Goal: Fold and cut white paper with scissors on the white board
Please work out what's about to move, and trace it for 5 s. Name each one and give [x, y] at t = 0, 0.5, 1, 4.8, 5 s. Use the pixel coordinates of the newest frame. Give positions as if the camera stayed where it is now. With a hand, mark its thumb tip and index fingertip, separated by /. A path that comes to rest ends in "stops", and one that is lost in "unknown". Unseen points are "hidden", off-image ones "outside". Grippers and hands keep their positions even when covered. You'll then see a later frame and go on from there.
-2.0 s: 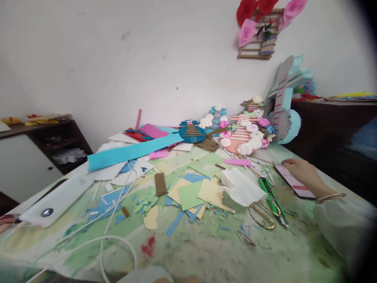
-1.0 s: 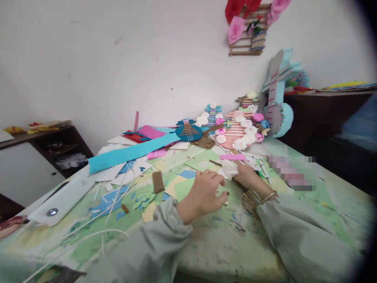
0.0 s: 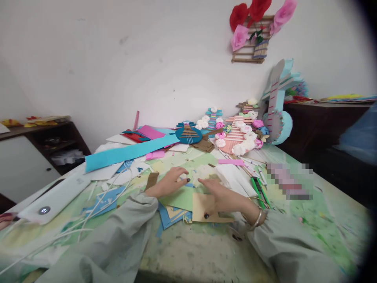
white tissue paper: [237, 179] [237, 179] [237, 179] [199, 174] [156, 183]
stack of pastel paper squares: [188, 204] [171, 199] [176, 196] [138, 165] [139, 165]
pile of paper scraps: [168, 220] [168, 220] [168, 220] [168, 220] [147, 210]
left hand: [186, 180]/[188, 176] [153, 177]/[152, 180] [160, 182]/[158, 179] [130, 165]/[132, 167] [128, 165]/[131, 168]
right hand: [206, 212]/[199, 180] [181, 213]/[190, 188] unknown

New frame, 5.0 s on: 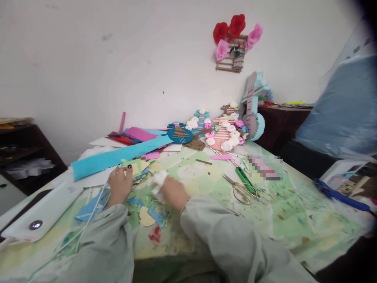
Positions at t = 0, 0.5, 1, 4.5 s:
white tissue paper: [159, 182] [229, 207] [155, 191] hidden
white foam board: [97, 178] [97, 178] [97, 178] [97, 169]
stack of pastel paper squares: [133, 167] [134, 168] [132, 168] [140, 177]
pile of paper scraps: [151, 209] [149, 213] [141, 210] [119, 224]
left hand: [129, 167]/[130, 170] [132, 166]/[134, 171] [127, 167]/[131, 171] [98, 159]/[85, 162]
right hand: [166, 189]/[164, 183] [241, 206]/[242, 196] [170, 193]/[173, 175] unknown

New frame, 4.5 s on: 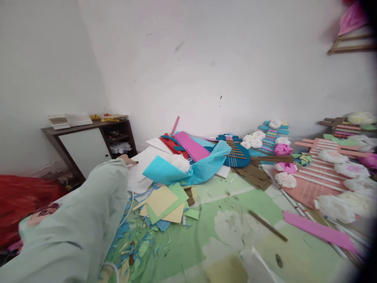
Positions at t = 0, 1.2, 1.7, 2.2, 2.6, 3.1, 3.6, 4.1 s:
white foam board: [140, 169] hidden hidden [143, 103] [207, 256] outside outside outside

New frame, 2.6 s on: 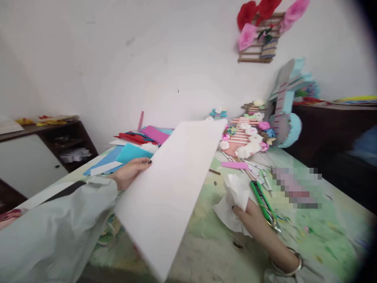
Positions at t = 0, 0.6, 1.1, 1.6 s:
white tissue paper: [233, 203] [241, 210] [274, 223] [269, 214]
white foam board: [174, 189] [158, 226] [168, 220] [197, 221]
left hand: [153, 163]/[154, 162] [149, 195]/[149, 194] [169, 185]/[167, 185] [195, 180]/[194, 181]
right hand: [236, 208]/[229, 200] [262, 227]/[247, 208] [300, 238]/[282, 223] [280, 225]/[262, 209]

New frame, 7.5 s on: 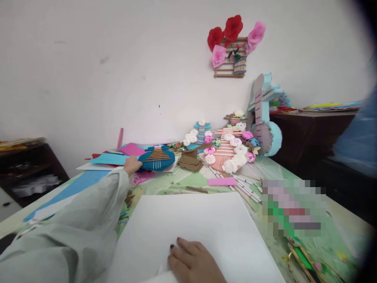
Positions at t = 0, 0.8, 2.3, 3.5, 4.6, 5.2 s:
white tissue paper: [162, 277] [242, 189] [209, 214] [187, 227] [191, 231] [198, 229]
white foam board: [194, 236] [191, 249] outside stops
left hand: [142, 165]/[140, 162] [178, 200]/[174, 200] outside/[176, 256] [166, 203]/[167, 204] outside [180, 227]/[186, 207]
right hand: [171, 267]/[169, 259] [238, 202]/[235, 200] [212, 211]/[208, 207] [207, 232]/[201, 212] [217, 221]/[215, 209] [215, 216]/[214, 218]

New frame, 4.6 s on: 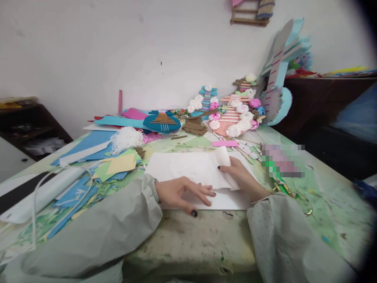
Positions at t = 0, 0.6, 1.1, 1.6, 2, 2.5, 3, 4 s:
white tissue paper: [200, 171] [205, 172] [210, 167] [261, 155] [185, 164] [191, 164] [192, 167] [270, 141]
left hand: [199, 212]/[210, 205] [191, 169]/[194, 157] [194, 174]/[190, 159] [196, 175]/[191, 159] [171, 145]/[187, 150] [183, 162]/[179, 152] [173, 163]/[175, 154] [199, 175]/[196, 159]
right hand: [221, 167]/[219, 161] [220, 163]/[218, 166] [228, 158]/[227, 163] [262, 150]/[257, 153] [192, 158]/[190, 151] [206, 162]/[202, 156] [208, 165]/[215, 165] [257, 142]/[255, 135]

